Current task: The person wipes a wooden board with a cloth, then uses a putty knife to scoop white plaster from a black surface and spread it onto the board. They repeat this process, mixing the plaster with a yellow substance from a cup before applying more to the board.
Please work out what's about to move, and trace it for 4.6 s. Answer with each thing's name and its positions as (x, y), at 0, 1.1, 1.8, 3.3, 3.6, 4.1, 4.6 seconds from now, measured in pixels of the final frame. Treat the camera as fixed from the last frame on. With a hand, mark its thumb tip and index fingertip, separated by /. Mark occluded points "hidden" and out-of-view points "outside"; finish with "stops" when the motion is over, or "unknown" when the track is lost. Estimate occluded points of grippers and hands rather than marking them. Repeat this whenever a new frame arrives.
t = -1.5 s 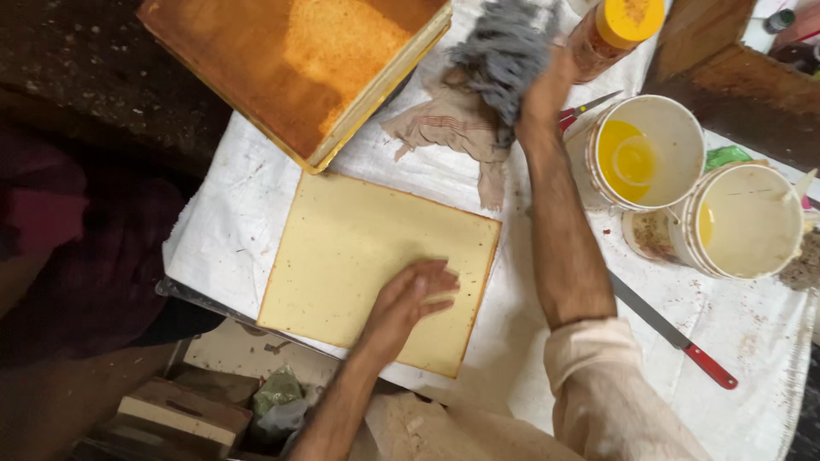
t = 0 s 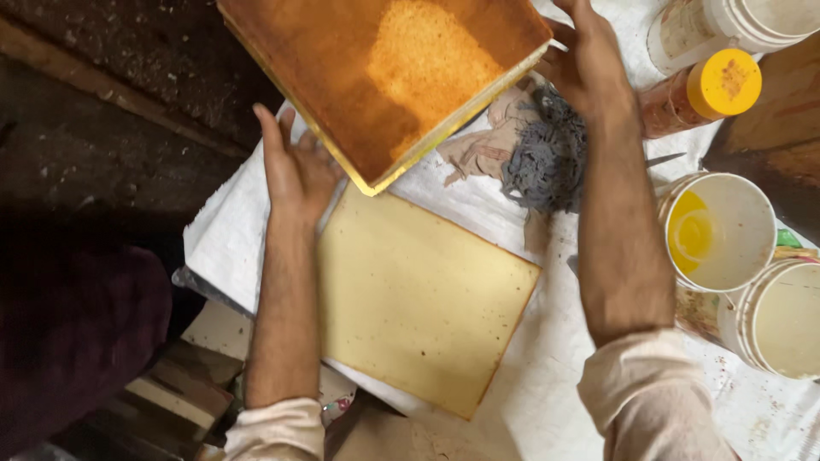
brown square cake on gold board: (384, 70) (466, 202) outside outside outside outside outside
left hand: (257, 113)/(295, 106) (301, 242)/(349, 193) outside/(605, 425) outside/(562, 460) outside/(586, 455) outside outside/(678, 415)
right hand: outside (713, 307)/(665, 230) outside outside outside outside outside

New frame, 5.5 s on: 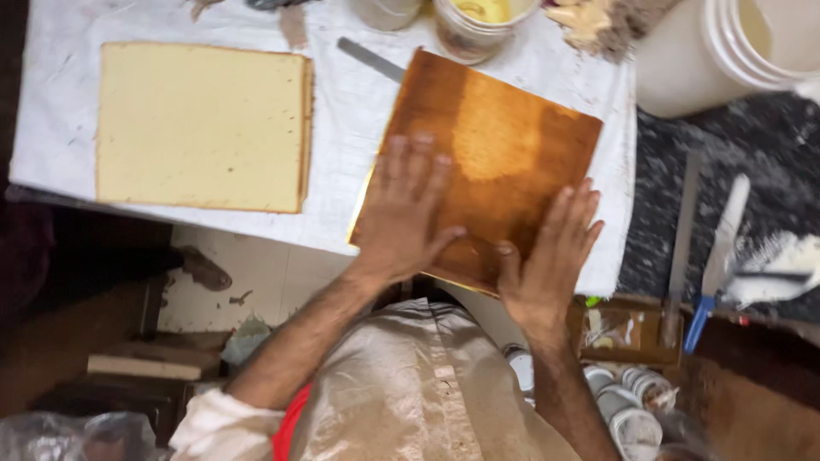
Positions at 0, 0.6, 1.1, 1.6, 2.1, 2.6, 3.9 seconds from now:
brown square cake on gold board: (477, 173) (472, 186) (486, 200) (432, 185) stops
grey-blue rag: (275, 4) outside outside (353, 322) (367, 286) (360, 295) (390, 304)
left hand: (458, 229)/(440, 156) outside outside (311, 448)/(299, 371) (310, 338)/(298, 316) (289, 307)/(330, 291) (342, 353)/(337, 327)
right hand: (504, 234)/(571, 190) (480, 236)/(506, 184) (526, 219)/(547, 186) (319, 357)/(309, 310) (318, 323)/(311, 317) (324, 347)/(336, 291) (379, 302)/(371, 302)

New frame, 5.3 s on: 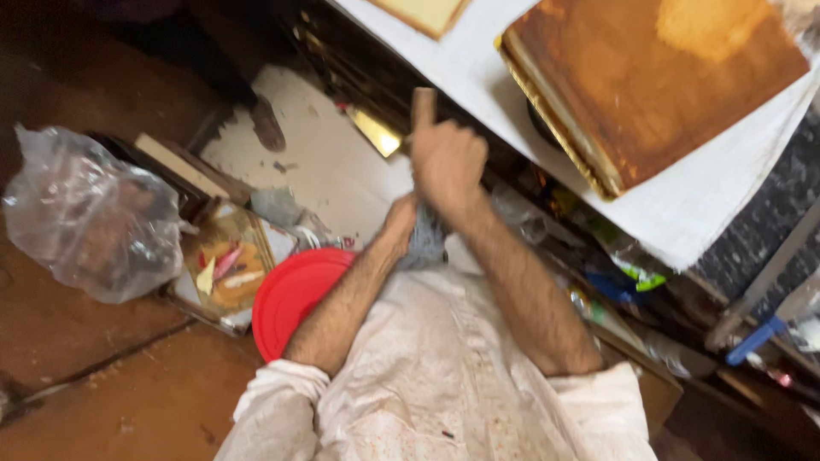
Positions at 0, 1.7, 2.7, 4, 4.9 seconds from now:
grey-blue rag: (423, 237) (556, 17) hidden hidden hidden
long knife with dark handle: (766, 275) hidden (758, 264) (720, 175) (720, 175)
left hand: (428, 188)/(445, 190) (418, 47)/(420, 14) (724, 401)/(738, 368) (635, 286)/(632, 263) outside
right hand: (413, 142)/(435, 77) (739, 369)/(753, 315) (719, 339)/(761, 316) (811, 27)/outside outside

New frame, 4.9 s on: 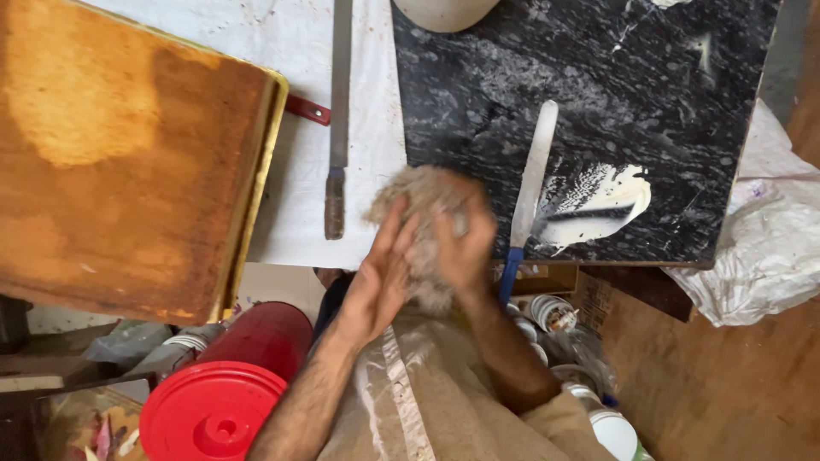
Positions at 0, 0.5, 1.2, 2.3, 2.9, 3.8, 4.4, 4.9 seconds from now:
brown fibrous rag: (423, 230) (415, 83) (346, 125) (289, 300) (325, 226) (341, 197) (341, 194) (312, 230)
blue-handled palette knife: (530, 199) (530, 199) (530, 199) (530, 199) (520, 183) (649, 50) (609, 240) (485, 258)
left hand: (370, 268)/(406, 208) (322, 259)/(334, 236) (290, 250)/(284, 243) (275, 327)/(311, 305) (332, 264)/(312, 237) (383, 233)/(361, 196) (344, 218)/(346, 190) (359, 247)/(344, 222)
right hand: (439, 190)/(440, 164) (414, 122)/(402, 92) (342, 161)/(336, 140) (281, 392)/(300, 352) (495, 274)/(519, 256) (702, 73)/(717, 30) (595, 306)/(620, 285) (484, 308)/(482, 284)

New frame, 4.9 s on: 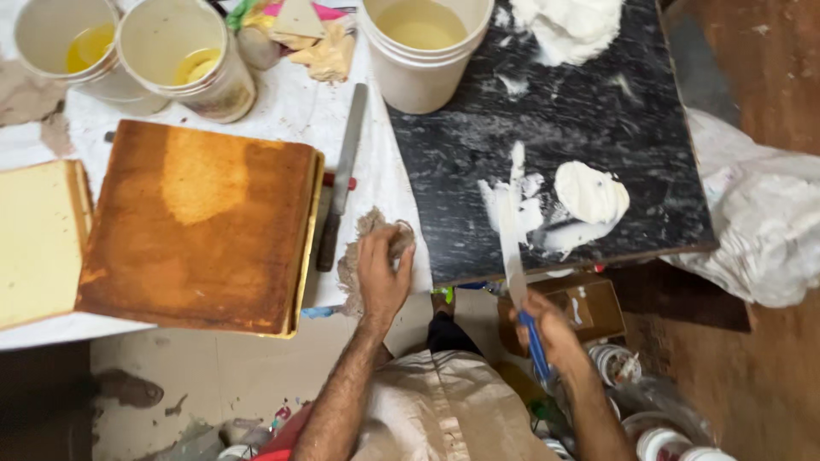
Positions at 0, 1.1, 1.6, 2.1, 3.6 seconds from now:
brown fibrous rag: (369, 260) (381, 244) stops
blue-handled palette knife: (516, 271) hidden (677, 284) (754, 106) (623, 239)
stained white tub of yellow liquid: (188, 58) (188, 58) (208, 63) (296, 54) (388, 118)
left hand: (410, 242)/(397, 224) (94, 56)/(60, 65) (157, 75)/(165, 79) (257, 68)/(258, 62) (364, 128)/(362, 139)

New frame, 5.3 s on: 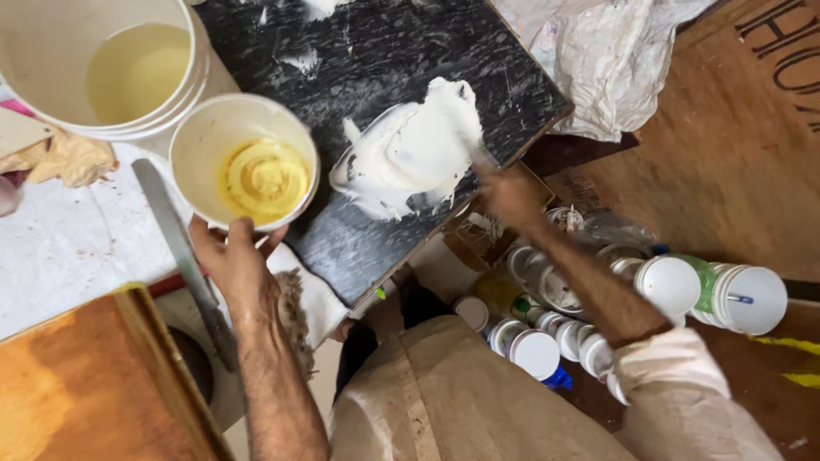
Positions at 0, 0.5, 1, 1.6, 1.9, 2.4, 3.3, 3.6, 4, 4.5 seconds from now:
brown square cake on gold board: (96, 391) (96, 391) (96, 391) (75, 404) (71, 410) (73, 414) (101, 405) (83, 365) (94, 387) (111, 392)
blue-handled palette knife: (474, 151) (491, 145) (418, 212) (452, 187) (495, 133) (422, 228) (514, 140) (374, 244) (429, 181) (424, 252)
stained white tub of yellow liquid: (245, 164) (330, 101) (427, 28) (394, 81) stops
right hand: (474, 215)/(465, 191) (507, 201)/(503, 194) (460, 222)/(448, 204) (471, 216)/(463, 206) (496, 192)/(494, 179) (457, 209)/(451, 182) (519, 186)/(516, 156) (404, 278)/(400, 252) (433, 246)/(430, 204) (452, 256)/(445, 251)

